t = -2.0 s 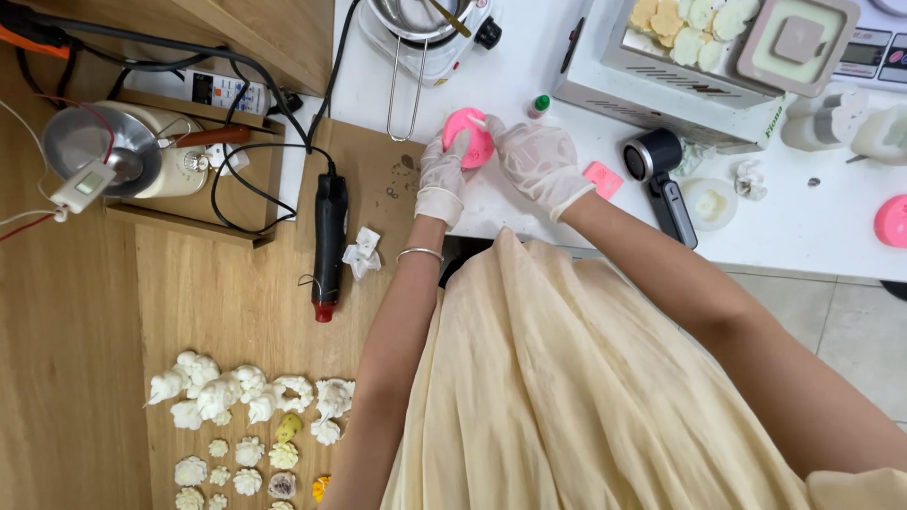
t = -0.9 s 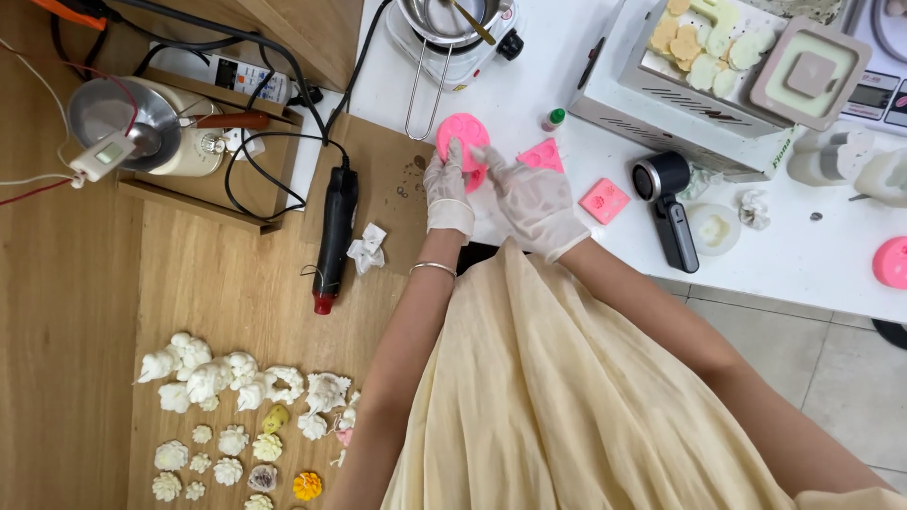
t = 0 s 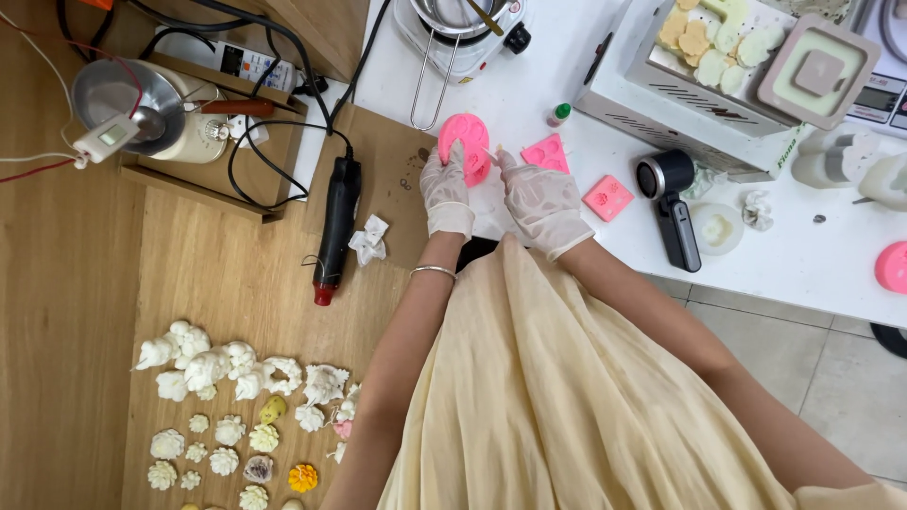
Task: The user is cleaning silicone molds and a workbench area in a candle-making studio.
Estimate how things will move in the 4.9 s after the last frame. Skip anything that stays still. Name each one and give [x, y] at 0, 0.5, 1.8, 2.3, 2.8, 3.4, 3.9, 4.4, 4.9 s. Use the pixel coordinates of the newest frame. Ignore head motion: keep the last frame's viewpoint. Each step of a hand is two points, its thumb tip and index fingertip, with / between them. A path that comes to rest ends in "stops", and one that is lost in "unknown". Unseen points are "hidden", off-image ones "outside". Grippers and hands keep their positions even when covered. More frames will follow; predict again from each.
round pink silicone mold: [476, 177] [476, 177] [476, 177] [476, 177] [476, 177] [493, 134] [506, 161] stops
yellow-handled scraper knife: [493, 157] [495, 148] hidden hidden [567, 163] [554, 163] [491, 145] [512, 127] [508, 125]

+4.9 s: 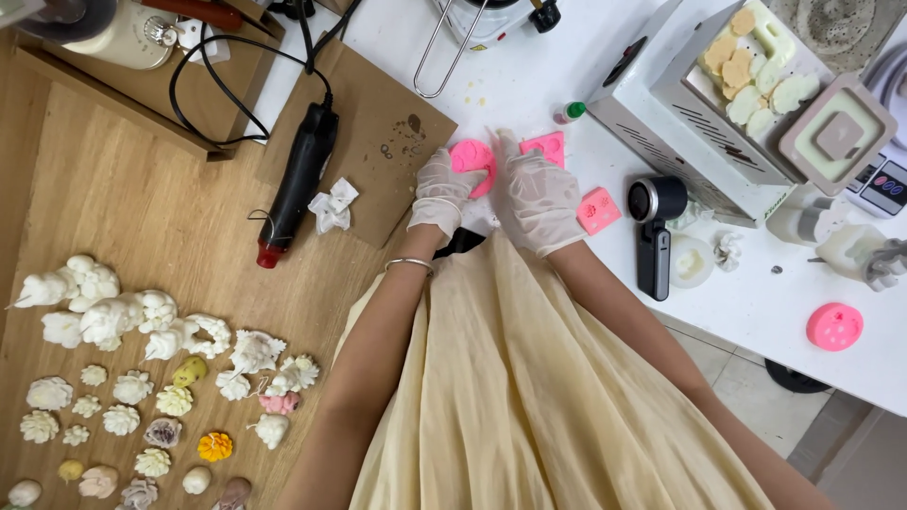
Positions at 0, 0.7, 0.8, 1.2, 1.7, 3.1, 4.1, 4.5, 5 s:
yellow-handled scraper knife: [495, 137] [501, 148] [499, 161] [493, 170] [490, 180] [486, 182] [470, 181] [483, 178] [521, 152]
left hand: [487, 174]/[450, 158] [487, 177]/[462, 153] [474, 167]/[469, 153] [467, 164]/[468, 154] [472, 166]/[471, 162] [458, 160]/[462, 160] [464, 161]/[468, 159] [461, 158]/[468, 160] [458, 158]/[461, 151]
right hand: [502, 179]/[506, 130] [520, 193]/[508, 147] [515, 200]/[510, 161] [518, 199]/[502, 172] [516, 205]/[498, 174] [514, 193]/[494, 183] [510, 153]/[506, 151] [498, 180]/[528, 176] [538, 188]/[532, 139]

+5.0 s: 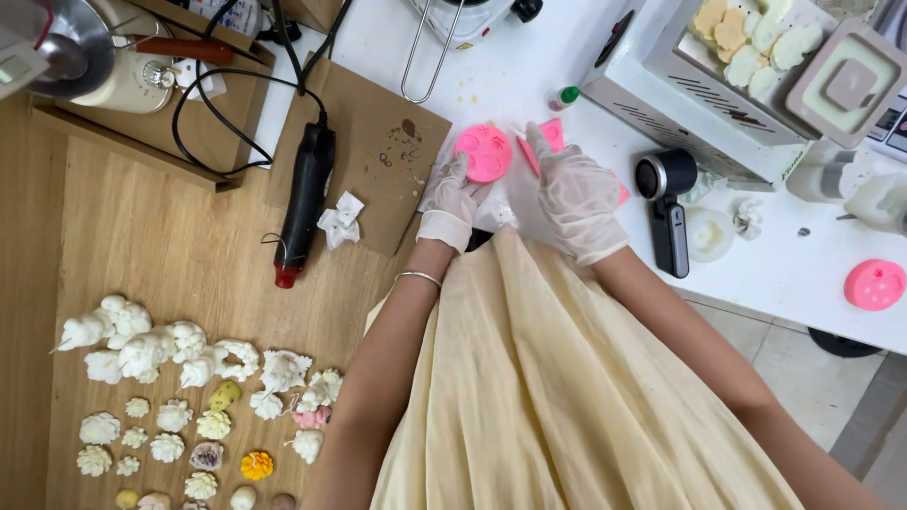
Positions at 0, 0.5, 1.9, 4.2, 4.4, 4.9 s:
trapezoid pink silicone mold: [544, 142] [544, 142] [544, 142] [544, 142] [544, 142] [612, 81]
yellow-handled scraper knife: [523, 139] [495, 169] [490, 146] [633, 141] [631, 146] [700, 153]
left hand: [462, 153]/[465, 146] [486, 166]/[468, 155] [481, 172]/[469, 164] [399, 434]/[523, 322] [530, 190]/[523, 163] [586, 127]/[569, 82]
right hand: [544, 173]/[533, 125] [518, 196]/[516, 153] [517, 198]/[508, 142] [641, 163]/[646, 137] [635, 168]/[638, 141] [690, 170]/[694, 148]

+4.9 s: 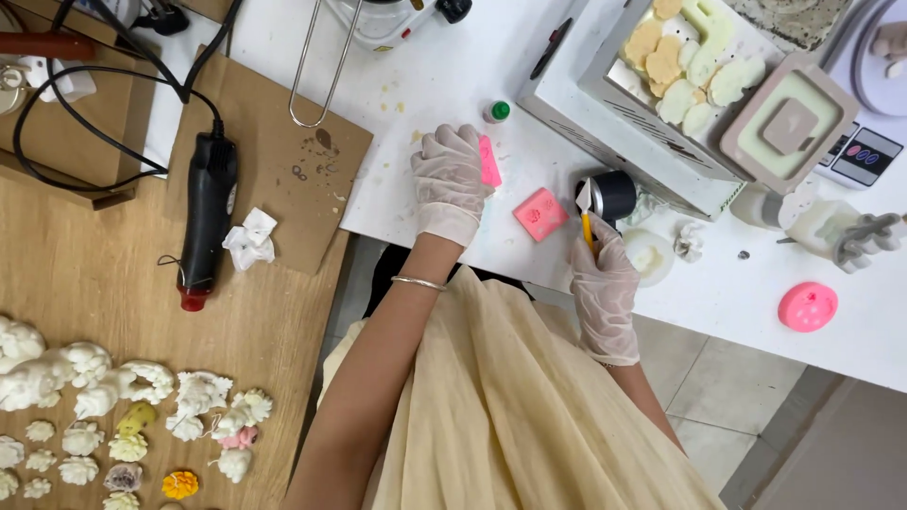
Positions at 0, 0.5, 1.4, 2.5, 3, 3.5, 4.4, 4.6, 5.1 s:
trapezoid pink silicone mold: [485, 162] [393, 206] [276, 224] hidden hidden hidden hidden hidden hidden
yellow-handled scraper knife: [587, 222] [571, 234] [456, 193] [532, 172] [505, 183] [427, 227] [526, 124] [515, 135] [508, 126]
stained brown cardboard sheet: [269, 163] [269, 163] [269, 163] [269, 163] [269, 163] [332, 190] [328, 213] [320, 244] [299, 279]
black heat gun with red nozzle: [207, 218] [207, 218] [207, 218] [207, 218] [207, 218] [207, 218] [258, 269] [249, 280] [226, 287]
crumpled white tissue: [249, 239] [249, 239] [249, 239] [249, 239] [249, 239] [249, 239] [290, 303] [275, 319] [242, 334]
left hand: [485, 183]/[463, 139] [382, 194]/[382, 181] [153, 347]/[59, 313] unknown
right hand: [576, 240]/[584, 215] [567, 252]/[572, 229] [467, 215]/[472, 199] [540, 195]/[538, 173] [514, 194]/[506, 172] [439, 252]/[432, 235] [536, 138]/[533, 127] [522, 146]/[511, 131] [520, 152]/[511, 134]

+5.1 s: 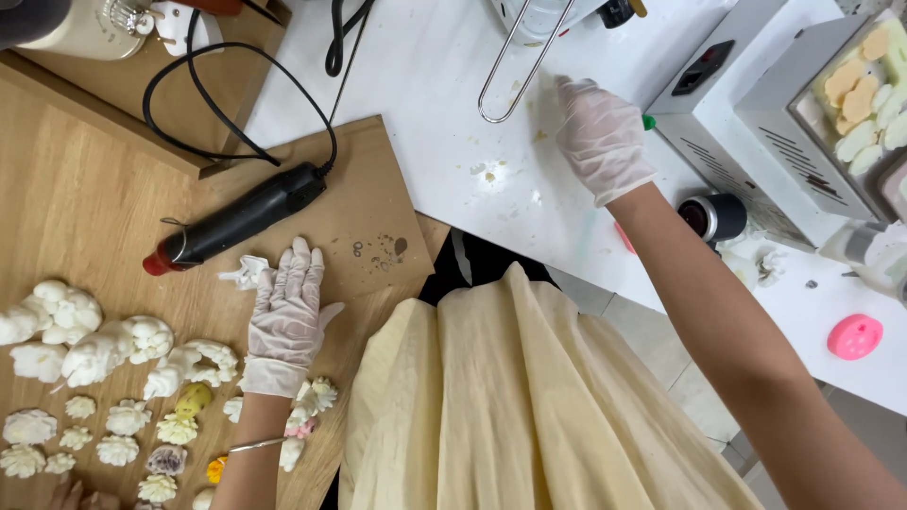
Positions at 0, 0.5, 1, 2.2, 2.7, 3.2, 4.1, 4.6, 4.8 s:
yellow-handled scraper knife: [556, 82] [564, 52] [583, 48] [545, 75] [538, 101] [539, 115] [577, 47] [575, 50] [564, 65]
left hand: [339, 302]/[313, 251] [333, 315]/[306, 264] [383, 294]/[367, 263] [365, 301]/[358, 285] [361, 301]/[354, 287] [364, 300]/[356, 286] [360, 304]/[352, 289] stops
right hand: [564, 109]/[556, 91] [581, 79]/[573, 63] [587, 71]/[577, 62] [562, 96]/[550, 79] [573, 112]/[552, 96] [572, 120]/[560, 96] [595, 76]/[596, 67] [586, 75]/[579, 61] [584, 73]/[566, 54]

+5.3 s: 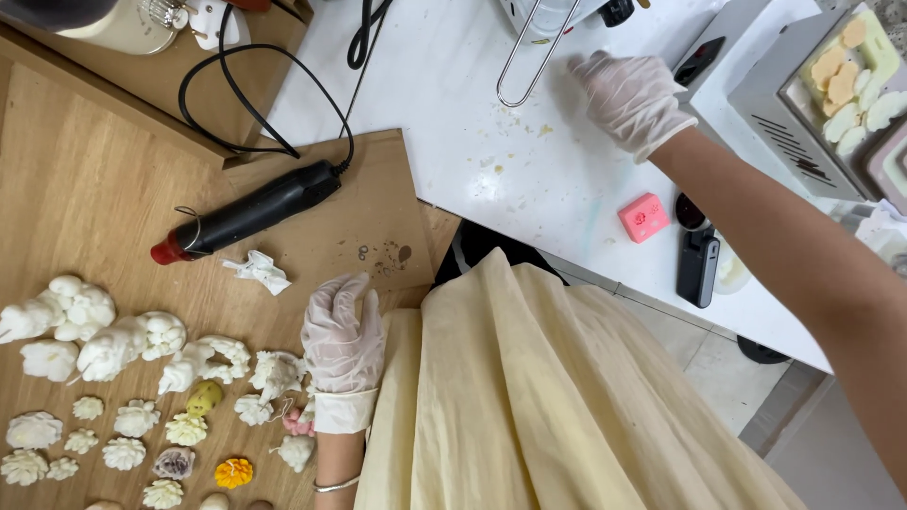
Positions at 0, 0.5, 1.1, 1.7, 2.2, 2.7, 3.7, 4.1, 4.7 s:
yellow-handled scraper knife: [574, 62] [556, 72] [530, 86] [511, 73] hidden hidden [484, 66] [462, 55] [453, 93]
stained brown cardboard sheet: [329, 222] [329, 222] [329, 222] [329, 222] [329, 222] [329, 222] [318, 237] [304, 236] [296, 228]
black heat gun with red nozzle: [249, 211] [249, 211] [249, 211] [249, 211] [249, 211] [249, 211] [230, 207] [217, 201] [213, 200]
crumpled white tissue: [259, 271] [259, 271] [259, 271] [259, 271] [259, 271] [259, 271] [221, 265] [200, 256] [195, 255]
left hand: [368, 293]/[362, 279] [369, 292]/[361, 278] [368, 297]/[360, 286] [370, 303]/[361, 289] [369, 310]/[359, 297] [365, 309]/[354, 294] [399, 264]/[397, 223] [400, 278]/[384, 240] [391, 294]/[365, 265]
right hand: [582, 81]/[577, 65] [575, 89]/[560, 69] [545, 94]/[539, 79] [535, 90]/[521, 74] [483, 27]/[485, 18] [466, 52]/[443, 51] [494, 58]/[502, 55] [483, 50]/[491, 50] [445, 38]/[467, 26]

